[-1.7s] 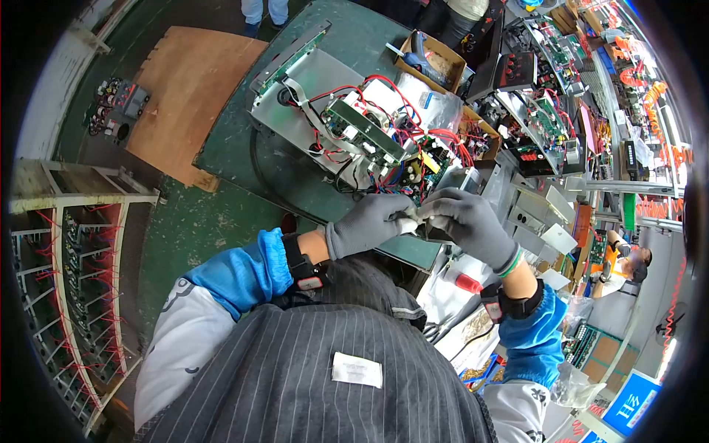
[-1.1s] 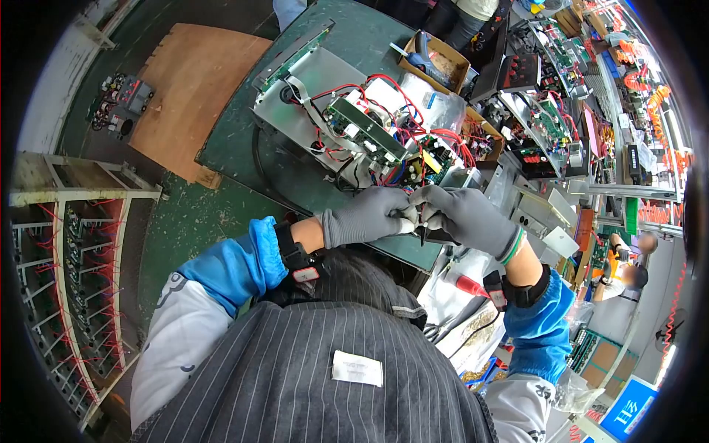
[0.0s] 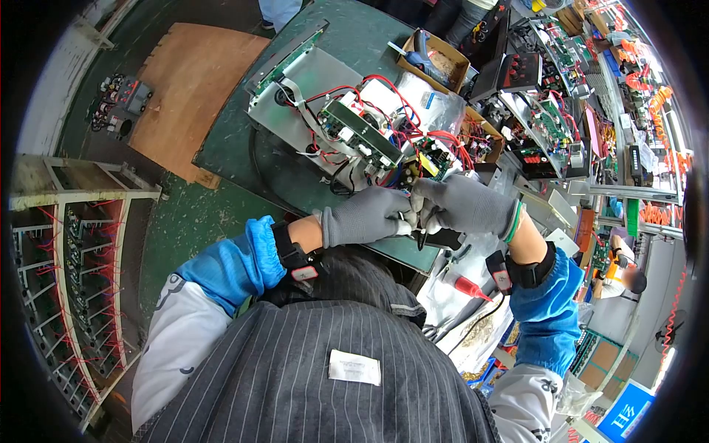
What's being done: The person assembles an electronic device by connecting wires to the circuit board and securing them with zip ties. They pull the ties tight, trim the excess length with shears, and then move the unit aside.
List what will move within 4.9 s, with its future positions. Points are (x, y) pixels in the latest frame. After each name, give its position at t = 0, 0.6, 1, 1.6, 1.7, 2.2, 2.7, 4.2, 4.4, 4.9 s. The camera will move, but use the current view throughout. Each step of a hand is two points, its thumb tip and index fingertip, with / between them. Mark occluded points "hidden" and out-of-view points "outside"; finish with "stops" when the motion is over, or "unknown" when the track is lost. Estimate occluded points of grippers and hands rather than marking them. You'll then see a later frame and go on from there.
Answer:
white zip tie: (419, 218) (417, 220) (418, 219) (419, 227) (416, 230) (431, 244) (401, 254) (448, 235) stops
left hand: (403, 231)/(408, 223) (404, 234)/(406, 227) (405, 234)/(408, 226) (413, 231)/(414, 218) (413, 235)/(418, 223) (422, 228)/(428, 220) (431, 229)/(439, 215) (436, 223)/(447, 211) (434, 220)/(445, 209) (433, 217)/(444, 204)
right hand: (434, 217)/(425, 204) (430, 223)/(424, 207) (430, 221)/(423, 207) (432, 237)/(434, 225) (424, 241)/(428, 233) (435, 267)/(441, 262) (432, 263)/(428, 259) (525, 176)/(524, 168) (476, 134)/(473, 129) (438, 122)/(434, 118)

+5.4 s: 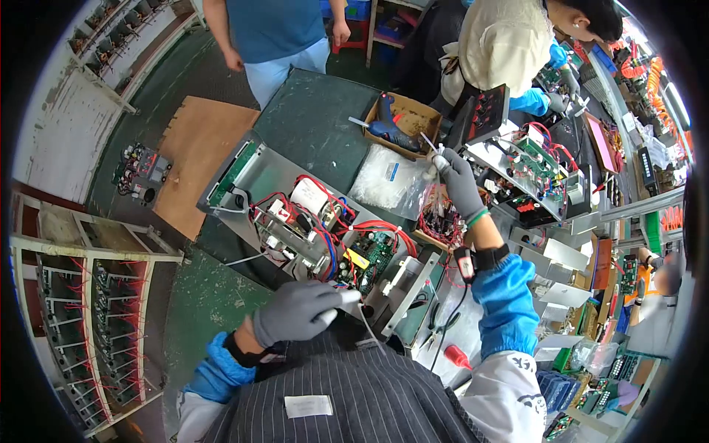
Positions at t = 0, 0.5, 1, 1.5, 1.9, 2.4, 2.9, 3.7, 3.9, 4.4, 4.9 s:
white zip tie: (430, 144) (332, 236) (428, 169) (502, 226) (398, 235) (298, 232) (393, 200) (342, 233) (339, 232) (338, 232) (328, 227)
left hand: (337, 313)/(352, 298) (305, 235)/(307, 221) (335, 241)/(341, 234) (460, 271)/(471, 237) (384, 238)/(387, 222) (261, 230)/(269, 220) (326, 236)/(327, 220) (316, 242)/(324, 233) (318, 240)/(324, 229) (313, 232)/(323, 223) (299, 238)/(307, 234)
right hand: (436, 157)/(431, 160) (350, 244)/(343, 245) (448, 176)/(428, 182) (524, 224)/(504, 219) (401, 250)/(388, 253) (361, 223)/(356, 205) (400, 207)/(392, 204) (361, 234)/(361, 231) (334, 247)/(329, 241) (323, 246)/(327, 253) (332, 245)/(336, 251)

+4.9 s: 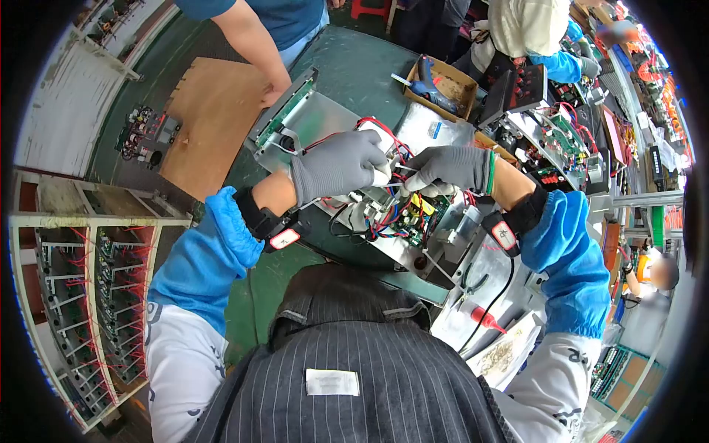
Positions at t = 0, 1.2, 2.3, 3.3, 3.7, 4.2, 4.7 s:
white zip tie: (403, 168) (429, 180) (425, 167) (422, 164) (418, 169) (406, 177) (413, 178)
left hand: (372, 178)/(379, 175) (398, 189)/(397, 179) (395, 187)/(396, 177) (402, 179)/(404, 177) (405, 172)/(395, 175) (379, 160)/(387, 169) (391, 172)/(402, 175)
right hand: (407, 187)/(405, 196) (435, 209)/(409, 190) (421, 187)/(414, 193) (416, 189)/(414, 185) (412, 188)/(415, 174) (412, 193)/(415, 183) (406, 194)/(404, 177)

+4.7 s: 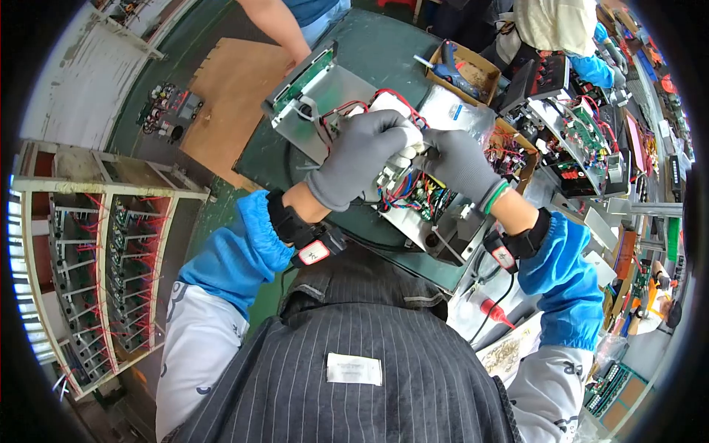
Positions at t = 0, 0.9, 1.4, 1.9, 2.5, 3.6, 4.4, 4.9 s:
white zip tie: (427, 145) (325, 242) (371, 211) (381, 216) (383, 216) (389, 237) (377, 203) (388, 196)
left hand: (403, 134)/(415, 139) (313, 232)/(323, 229) (348, 200)/(359, 192) (357, 196)/(368, 202) (359, 210)/(368, 203) (368, 210)/(375, 203) (367, 207)/(373, 200) (350, 205)/(362, 202)
right hand: (419, 163)/(418, 147) (332, 258)/(337, 254) (376, 221)/(378, 214) (384, 225)/(390, 219) (388, 236)/(394, 231) (391, 257)/(398, 253) (382, 217)/(384, 208) (388, 211)/(391, 198)

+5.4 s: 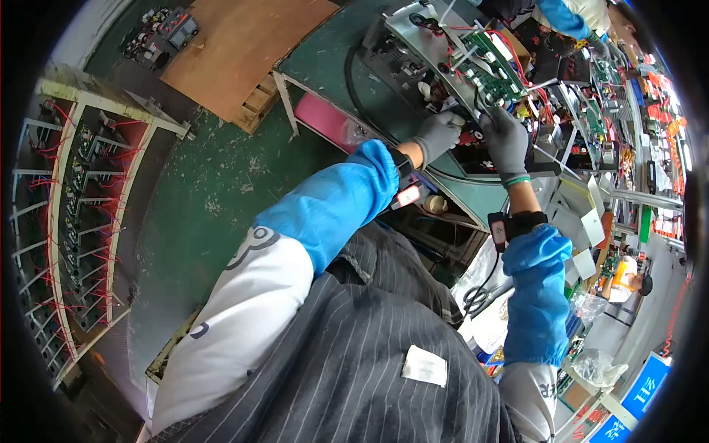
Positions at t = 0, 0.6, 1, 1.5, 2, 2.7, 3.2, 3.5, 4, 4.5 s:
white zip tie: (482, 107) (499, 147) (484, 137) (482, 121) (454, 135) (461, 125) (454, 126) (455, 130) (481, 119) (489, 120)
left hand: (461, 129)/(466, 125) (482, 105)/(487, 101) (484, 109)/(494, 109) (491, 110)/(502, 105) (498, 114)/(506, 115) (496, 112)/(504, 112) (488, 110)/(491, 100) (483, 105)/(483, 101) (484, 102)/(480, 109) (495, 103)/(497, 110)
right hand: (483, 116)/(486, 110) (498, 160)/(484, 156) (481, 153)/(470, 144) (478, 126)/(473, 119) (474, 125)/(475, 119) (484, 120)/(489, 109) (477, 120)/(478, 108) (478, 120)/(477, 107) (484, 118)/(480, 111) (480, 125)/(472, 123)

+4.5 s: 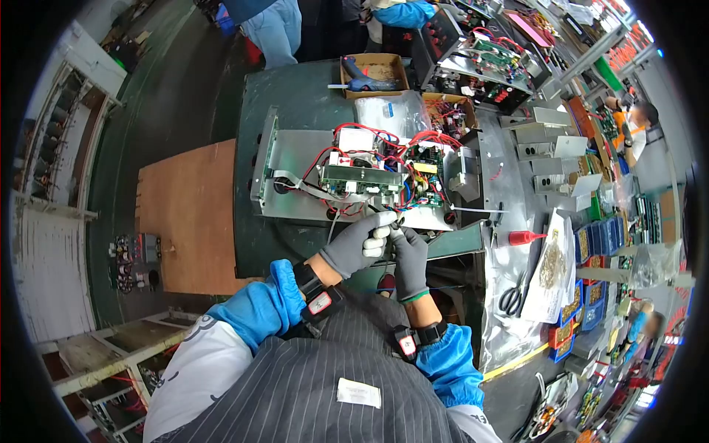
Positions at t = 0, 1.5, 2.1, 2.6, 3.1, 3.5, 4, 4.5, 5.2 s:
white zip tie: (395, 226) (382, 229) (396, 212) (397, 211) (396, 213) (396, 213) (398, 212) (397, 207) (411, 199)
left hand: (387, 216)/(393, 219) (374, 236)/(372, 230) (391, 218)/(392, 215) (391, 224)/(392, 216) (391, 225)/(393, 217) (390, 224)/(392, 217) (391, 222)/(393, 216) (397, 218)/(394, 206) (400, 217)/(391, 205)
right hand: (394, 231)/(387, 234) (404, 207)/(401, 202) (406, 203)/(405, 197) (403, 209)/(404, 198) (402, 210)/(407, 195) (401, 211)/(405, 197) (403, 211)/(407, 197) (405, 207)/(403, 198) (431, 182)/(434, 172)

